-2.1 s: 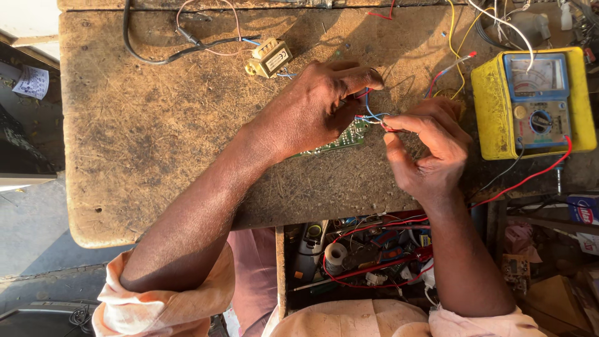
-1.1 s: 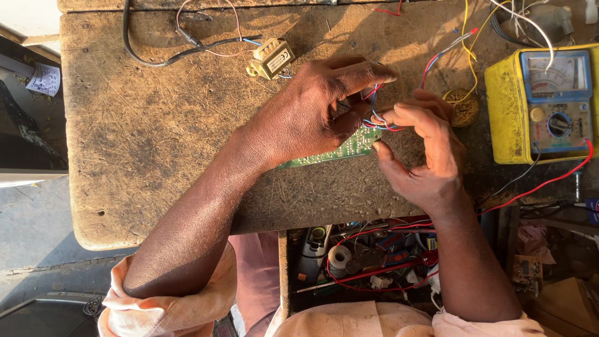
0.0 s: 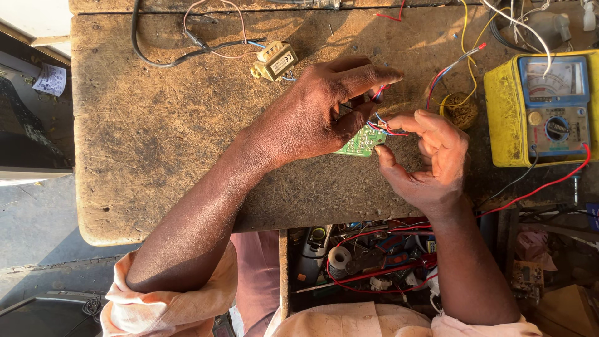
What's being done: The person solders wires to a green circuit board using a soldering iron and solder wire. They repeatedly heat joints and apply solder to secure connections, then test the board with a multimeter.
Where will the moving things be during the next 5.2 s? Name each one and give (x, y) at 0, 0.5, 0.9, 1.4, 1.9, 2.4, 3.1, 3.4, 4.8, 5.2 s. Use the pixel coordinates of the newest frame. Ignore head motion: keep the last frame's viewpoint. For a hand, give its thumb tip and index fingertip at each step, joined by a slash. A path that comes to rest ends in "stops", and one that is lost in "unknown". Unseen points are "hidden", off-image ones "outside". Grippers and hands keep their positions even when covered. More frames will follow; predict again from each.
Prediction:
red and blue wires with red LED: (428, 98) (428, 99) (428, 98) (423, 97) (425, 99) (423, 100) (433, 101) (425, 96) (439, 96) (388, 141)
left hand: (369, 112)/(400, 75) (370, 111)/(402, 72) (370, 110)/(402, 70) (369, 110)/(402, 68) (370, 112)/(401, 60) (364, 141)/(368, 124) (363, 139)/(365, 130) (363, 133)/(376, 117) (365, 140)/(376, 131) (364, 137)/(377, 129)
right hand: (380, 151)/(422, 116) (380, 152)/(423, 115) (379, 151)/(423, 115) (379, 149)/(420, 113) (378, 147)/(418, 111) (377, 145)/(411, 107) (372, 143)/(401, 103) (370, 142)/(392, 111) (381, 137)/(381, 133) (376, 137)/(385, 130)

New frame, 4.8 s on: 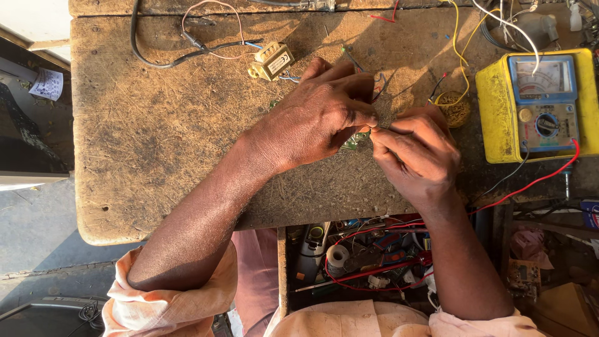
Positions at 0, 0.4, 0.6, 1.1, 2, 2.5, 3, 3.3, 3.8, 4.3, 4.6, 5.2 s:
red and blue wires with red LED: (432, 94) (384, 138) (390, 150) (389, 157) (387, 145) (391, 134) (388, 128) (420, 90) (418, 90) (418, 90) (417, 90) (412, 88)
left hand: (362, 137)/(372, 129) (360, 135)/(373, 127) (354, 135)/(367, 127) (343, 137)/(355, 134) (346, 133)/(363, 127) (358, 126)/(372, 113) (353, 126)/(363, 108) (356, 127)/(359, 113) (359, 127)/(364, 112) (356, 121)/(366, 102) (356, 122)/(359, 108) (359, 131)/(375, 111)
right hand: (377, 134)/(377, 131) (372, 135)/(380, 127) (369, 139)/(378, 124) (365, 145)/(367, 133) (375, 136)/(374, 132) (376, 134)/(382, 114) (371, 132)/(376, 109) (374, 129)/(376, 117) (375, 126)/(376, 117) (380, 124)/(377, 112) (383, 128)/(373, 116) (371, 126)/(375, 115)

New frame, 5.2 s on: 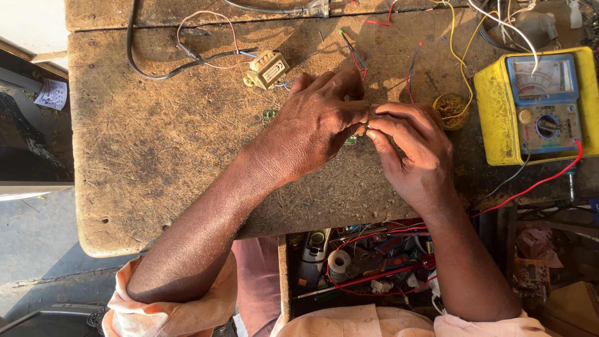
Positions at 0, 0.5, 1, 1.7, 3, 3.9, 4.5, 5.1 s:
red and blue wires with red LED: (410, 92) (405, 91) (408, 95) (408, 106) (403, 96) (396, 67) (410, 74) (401, 91)
small yellow tin of flux: (451, 110) (451, 110) (451, 110) (451, 110) (582, 154) (392, 107) (387, 110) (439, 108)
left hand: (357, 136)/(373, 116) (354, 139)/(373, 117) (355, 142)/(376, 113) (360, 122)/(373, 114) (369, 118)/(375, 106) (366, 114)/(375, 84) (372, 118)/(385, 74) (365, 114)/(380, 81)
right hand: (370, 131)/(373, 120) (372, 133)/(377, 126) (368, 135)/(373, 128) (462, 113)/(498, 95) (549, 164)/outside (394, 129)/(425, 82) (386, 130)/(422, 87) (419, 125)/(481, 92)

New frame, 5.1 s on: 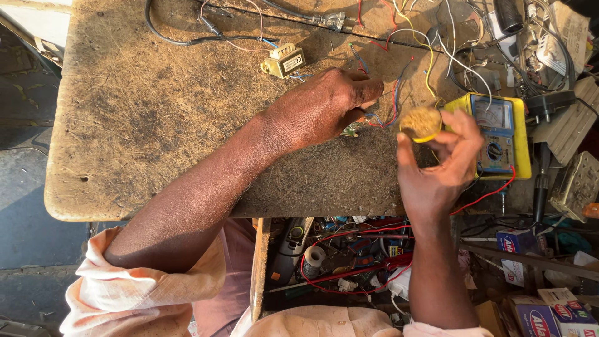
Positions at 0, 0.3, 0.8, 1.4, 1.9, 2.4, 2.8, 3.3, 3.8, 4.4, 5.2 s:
green circuit board: (349, 130) (349, 130) (346, 128) (344, 128) (347, 131) (346, 132) (342, 129) (341, 129) (342, 129) (339, 131) (337, 131)
red and blue wires with red LED: (395, 103) (393, 108) (388, 107) (402, 107) (400, 102) (396, 104) (405, 107) (394, 111) (404, 108) (391, 123) (391, 123)
small yellow tin of flux: (420, 124) (410, 147) hidden hidden hidden hidden hidden hidden hidden (407, 146) (407, 146)
black-handled soldering iron: (542, 178) (542, 178) (542, 178) (542, 178) (542, 178) (542, 178) (542, 178) hidden hidden hidden (546, 195)
left hand: (361, 118)/(379, 92) (356, 122)/(368, 109) (354, 126)/(363, 118) (339, 125)/(359, 118) (346, 128)/(362, 120) (355, 130)/(360, 122) (354, 126)/(355, 122) (343, 130)/(353, 121) (337, 124)/(359, 116) (338, 121)/(357, 122) (319, 125)/(353, 121)
right hand: (401, 137)/(453, 115) (396, 159)/(433, 134) (362, 129)/(368, 118) (364, 130)/(367, 124) (363, 119)/(374, 112) (365, 122)/(372, 117) (362, 136)/(359, 129) (349, 142)/(347, 137) (344, 143)/(353, 134) (456, 156)/(468, 144) (535, 218)/(544, 214)

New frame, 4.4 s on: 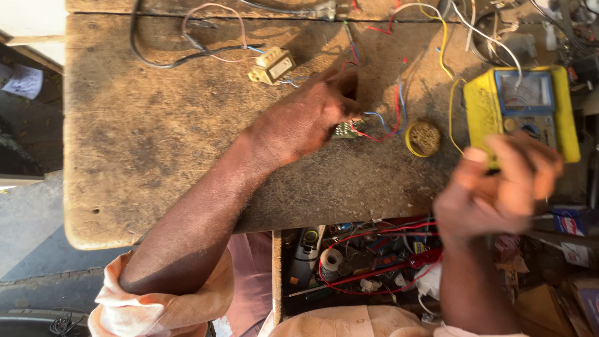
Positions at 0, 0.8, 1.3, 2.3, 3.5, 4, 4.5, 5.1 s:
black-handled soldering iron: hidden outside (565, 166) (453, 141) (435, 155) (426, 166) (425, 172) (527, 184)
left hand: (342, 119)/(364, 117) (322, 126)/(359, 118) (339, 117)/(364, 115) stops
right hand: (479, 148)/(493, 134) (595, 201)/outside (584, 229)/(582, 224) (490, 145)/(495, 137) (450, 173)/(456, 156) (436, 186)/(449, 168) (436, 185)/(448, 171) (525, 206)/(541, 197)

